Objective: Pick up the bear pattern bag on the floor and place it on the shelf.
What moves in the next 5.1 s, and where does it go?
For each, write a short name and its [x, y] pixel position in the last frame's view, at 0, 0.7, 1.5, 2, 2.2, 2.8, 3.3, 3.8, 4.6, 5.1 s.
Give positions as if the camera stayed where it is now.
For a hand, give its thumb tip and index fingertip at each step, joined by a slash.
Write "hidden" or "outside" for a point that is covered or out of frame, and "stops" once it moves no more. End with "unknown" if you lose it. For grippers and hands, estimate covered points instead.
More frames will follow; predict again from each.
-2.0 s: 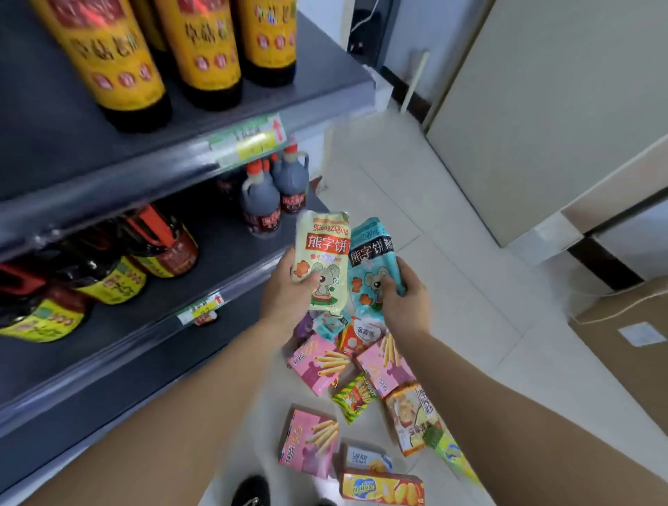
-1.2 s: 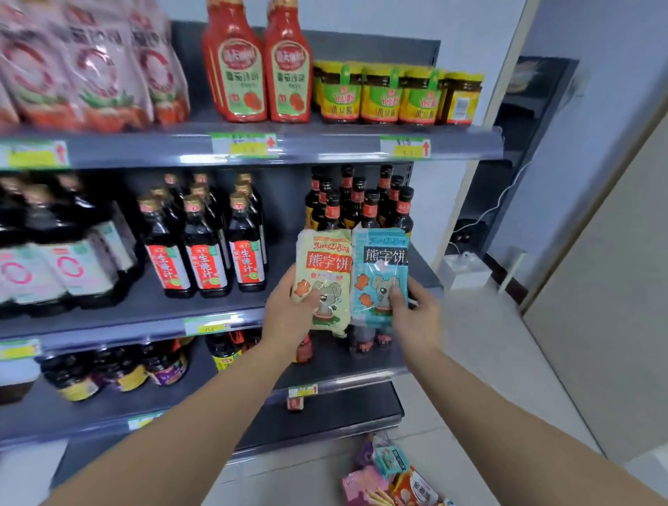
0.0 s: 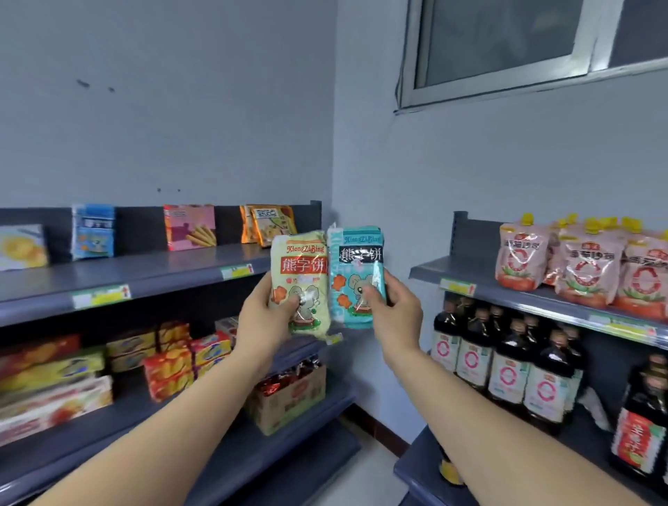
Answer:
cream bear-pattern biscuit bag: [301, 284] [116, 259] outside [34, 239] [51, 230] [63, 233] [93, 239] [106, 238] [107, 237] [100, 234]
teal bear-pattern biscuit bag: [357, 276] [185, 245] [102, 240] [115, 228] [114, 227] [106, 236] [119, 237] hidden hidden hidden
left hand: [295, 296]/[296, 275] [115, 267]/[108, 249] outside [28, 249]/[22, 237] [44, 238]/[39, 227] [57, 239]/[41, 229] [89, 245]/[72, 236] [99, 245]/[85, 235] [97, 242]/[81, 232] [103, 253]/[96, 242]
right hand: [365, 286]/[368, 269] [198, 251]/[203, 239] [113, 248]/[121, 246] [127, 234]/[135, 234] [127, 232]/[132, 231] [116, 243]/[119, 240] [118, 243]/[120, 239] [127, 243]/[123, 238] [141, 238]/[138, 239] [157, 250]/[161, 247]

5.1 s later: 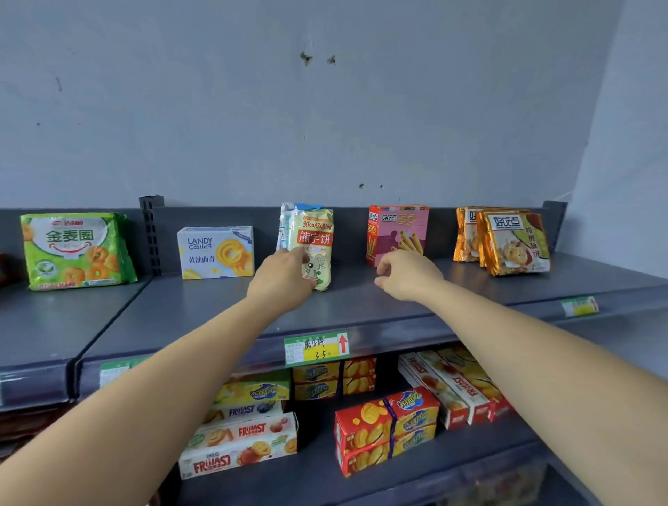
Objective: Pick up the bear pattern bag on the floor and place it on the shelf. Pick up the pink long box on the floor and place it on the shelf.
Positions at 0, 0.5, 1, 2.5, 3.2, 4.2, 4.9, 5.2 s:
left hand: [313, 278]/[305, 259] [484, 359]/[478, 332] outside unknown
right hand: [375, 277]/[377, 271] [575, 386]/[579, 374] unknown

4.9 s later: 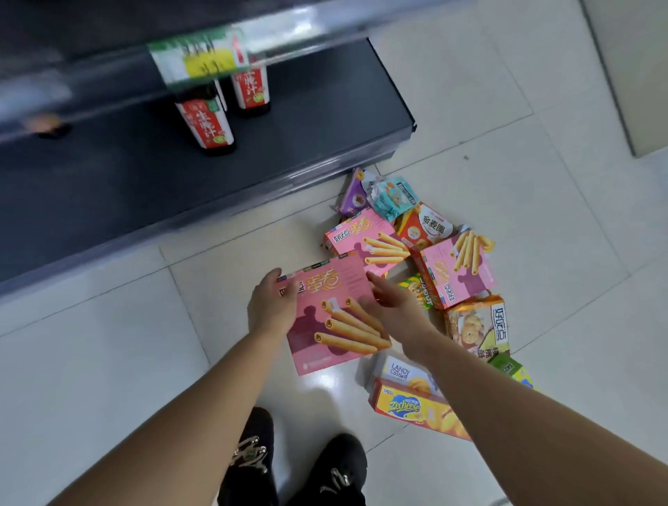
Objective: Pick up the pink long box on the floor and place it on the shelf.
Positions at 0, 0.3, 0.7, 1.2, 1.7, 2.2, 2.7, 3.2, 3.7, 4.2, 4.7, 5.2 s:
pink egg roll box: [332, 314] [279, 215] hidden hidden hidden hidden hidden hidden hidden hidden hidden hidden
left hand: [295, 276]/[279, 269] [195, 169]/[171, 151] unknown
right hand: [359, 297]/[362, 276] [335, 176]/[338, 155] unknown

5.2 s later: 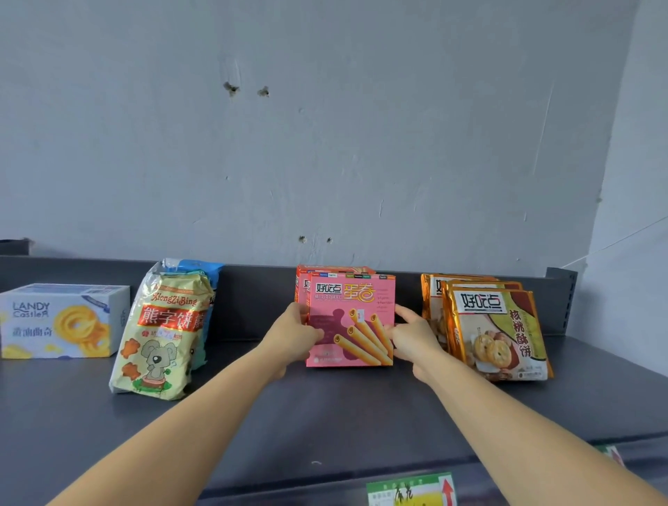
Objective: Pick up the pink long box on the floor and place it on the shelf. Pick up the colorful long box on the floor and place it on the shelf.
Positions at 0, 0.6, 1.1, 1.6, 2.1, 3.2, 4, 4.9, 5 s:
pink egg roll box: [351, 320] [361, 330] [358, 339] [358, 339] [358, 339] hidden hidden hidden hidden
left hand: [319, 333]/[316, 313] [335, 347]/[326, 328] [393, 378]/[398, 367] [531, 485]/[518, 429] unknown
right hand: [380, 322]/[388, 303] [401, 336]/[407, 316] [474, 380]/[469, 364] outside unknown

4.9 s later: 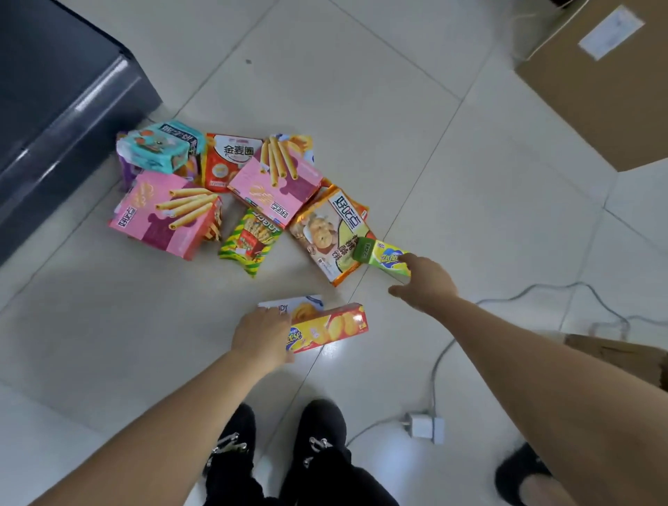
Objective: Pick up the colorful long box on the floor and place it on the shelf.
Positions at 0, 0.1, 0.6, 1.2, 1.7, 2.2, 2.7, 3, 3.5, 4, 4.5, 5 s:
red and yellow long Zecheese box: [322, 329] [322, 329] [324, 322] [332, 281] hidden hidden hidden hidden hidden hidden hidden hidden
green and yellow long Zecheese box: [391, 260] [391, 260] [396, 259] [366, 231] hidden hidden hidden hidden hidden hidden hidden hidden
left hand: [292, 351]/[283, 319] [295, 359]/[286, 318] [286, 336]/[293, 306] [292, 319]/[294, 275] unknown
right hand: [391, 288]/[399, 257] [390, 288]/[400, 254] [382, 273]/[393, 243] [356, 250]/[342, 182] unknown

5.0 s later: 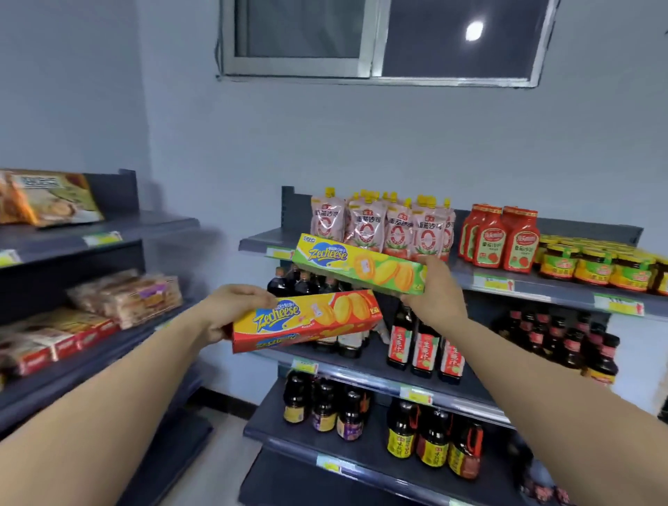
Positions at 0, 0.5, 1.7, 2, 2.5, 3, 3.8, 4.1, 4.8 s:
red and yellow long Zecheese box: [307, 319] [190, 301] outside outside hidden hidden hidden hidden hidden
green and yellow long Zecheese box: [360, 265] [243, 233] [75, 230] outside hidden hidden hidden hidden hidden
left hand: [279, 311]/[277, 307] [143, 297]/[127, 297] outside outside unknown
right hand: [400, 296]/[416, 265] [272, 264]/[292, 254] [121, 285]/[156, 263] outside/[11, 251] outside unknown

